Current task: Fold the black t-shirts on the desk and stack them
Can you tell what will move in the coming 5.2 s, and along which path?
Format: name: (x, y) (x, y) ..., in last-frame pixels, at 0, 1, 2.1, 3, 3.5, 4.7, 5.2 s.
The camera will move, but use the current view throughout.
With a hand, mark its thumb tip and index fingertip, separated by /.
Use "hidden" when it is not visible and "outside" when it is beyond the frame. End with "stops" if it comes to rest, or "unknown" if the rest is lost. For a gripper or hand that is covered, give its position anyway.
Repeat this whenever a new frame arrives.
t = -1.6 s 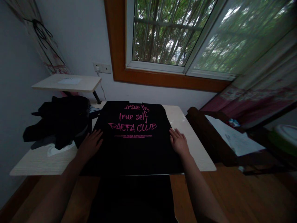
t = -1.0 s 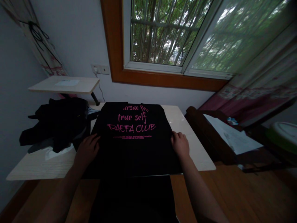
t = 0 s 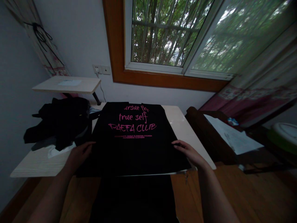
black t-shirt with pink lettering: (133, 137) (133, 137) (133, 140) (133, 142) (134, 143) (134, 146) (135, 147)
left hand: (91, 146)/(94, 143) (93, 143)/(92, 137) (100, 127)/(98, 122) (93, 143)/(93, 139) (95, 135)/(93, 129) (96, 137)/(95, 130) (94, 142)/(95, 135)
right hand: (175, 146)/(172, 144) (175, 141)/(176, 137) (168, 125)/(169, 122) (175, 140)/(174, 136) (172, 133)/(174, 128) (173, 133)/(174, 128) (175, 137)/(176, 131)

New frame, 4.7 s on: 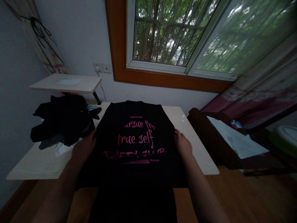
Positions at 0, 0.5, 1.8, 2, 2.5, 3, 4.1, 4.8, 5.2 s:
black t-shirt with pink lettering: (135, 147) (135, 149) (135, 148) (136, 148) (136, 148) (124, 149) (121, 150) (134, 154) (133, 154)
left hand: (96, 138)/(95, 131) (93, 143)/(94, 136) (102, 126)/(100, 120) (104, 126)/(102, 119) (104, 125)/(103, 119) (103, 122)/(106, 122) (104, 125)/(104, 125) (118, 130)/(119, 129) (123, 130)/(126, 129)
right hand: (175, 136)/(176, 130) (178, 140)/(178, 134) (172, 126)/(173, 128) (173, 126)/(175, 129) (169, 123)/(170, 124) (122, 113)/(123, 111) (134, 143)/(131, 137) (155, 143)/(153, 141) (136, 119)/(127, 114)

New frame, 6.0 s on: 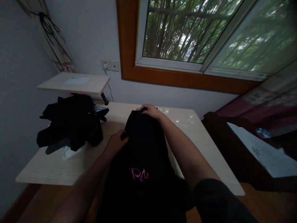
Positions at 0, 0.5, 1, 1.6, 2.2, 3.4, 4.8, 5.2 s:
black t-shirt with pink lettering: (143, 161) (141, 161) (141, 161) (141, 161) (141, 161) (139, 157) (138, 149) (138, 144)
left hand: (127, 138)/(128, 133) (124, 136)/(123, 128) (123, 136)/(126, 133) (122, 137)/(126, 133) (123, 137)/(128, 133) (128, 120)/(128, 113) (125, 118)/(128, 119) (126, 111)/(128, 111)
right hand: (142, 113)/(140, 110) (135, 111)/(136, 104) (140, 118)/(142, 110) (154, 114)/(154, 107) (158, 109)/(157, 105) (158, 123)/(154, 119) (159, 133)/(155, 134) (157, 123)/(154, 123)

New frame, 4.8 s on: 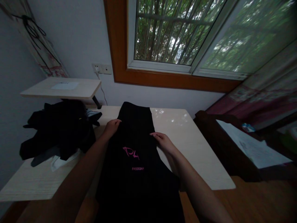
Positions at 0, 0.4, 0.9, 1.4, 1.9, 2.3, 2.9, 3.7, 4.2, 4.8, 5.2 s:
black t-shirt with pink lettering: (133, 152) (133, 147) (133, 149) (132, 157) (131, 156) (130, 154) (130, 155) (130, 150) stops
left hand: (119, 121)/(122, 122) (119, 114)/(122, 114) (117, 133)/(116, 123) (114, 147)/(115, 147) (117, 155)/(115, 155) (109, 156)/(113, 153) (107, 164)/(111, 161) (117, 122)/(120, 120) (118, 118)/(121, 119) (116, 115)/(117, 113) (117, 121)/(119, 119)
right hand: (153, 135)/(150, 136) (151, 125)/(148, 124) (161, 159)/(162, 156) (142, 182)/(140, 178) (146, 148)/(144, 144) (149, 153)/(151, 141) (156, 178)/(150, 166) (151, 128)/(150, 124) (151, 123)/(149, 122) (148, 118)/(146, 115) (148, 130)/(146, 129)

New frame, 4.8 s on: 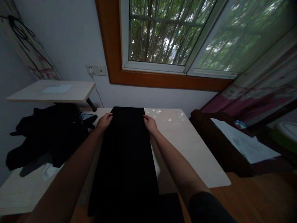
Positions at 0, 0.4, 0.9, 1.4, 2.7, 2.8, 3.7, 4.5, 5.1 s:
black t-shirt with pink lettering: (125, 151) (126, 151) (128, 149) (130, 144) (133, 148) stops
left hand: (112, 117)/(113, 115) (113, 123)/(115, 121) (114, 117)/(116, 117) (114, 127)/(112, 119) (108, 164)/(110, 151) (107, 158)/(109, 151) (114, 130)/(112, 132) (113, 150)/(116, 142) (108, 192)/(111, 191)
right hand: (145, 118)/(142, 116) (145, 131)/(143, 130) (147, 127)/(144, 127) (146, 128)/(144, 125) (158, 165)/(155, 158) (156, 162)/(156, 159) (115, 180)/(109, 179) (107, 188)/(101, 192) (150, 156)/(150, 152)

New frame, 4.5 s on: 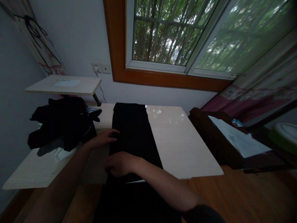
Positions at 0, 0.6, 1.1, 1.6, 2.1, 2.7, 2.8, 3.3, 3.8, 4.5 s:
black t-shirt with pink lettering: (133, 138) (133, 138) (133, 139) (132, 139) (132, 139) (132, 139) (131, 139) (131, 139) (133, 141) (133, 144)
left hand: (117, 139)/(119, 133) (113, 173)/(114, 173) (111, 142)/(113, 141) (116, 118)/(113, 113) (113, 120)/(115, 116) (123, 118)/(121, 112) (120, 118)/(118, 112) (116, 126)/(113, 119) (117, 137)/(114, 131) (113, 149)/(115, 142)
right hand: (111, 170)/(106, 174) (150, 147)/(150, 143) (156, 163)/(153, 147) (159, 171)/(153, 150) (158, 167)/(153, 150) (136, 129)/(136, 122) (138, 128)/(138, 122) (150, 132)/(150, 127) (153, 146)/(152, 143) (154, 156)/(152, 155)

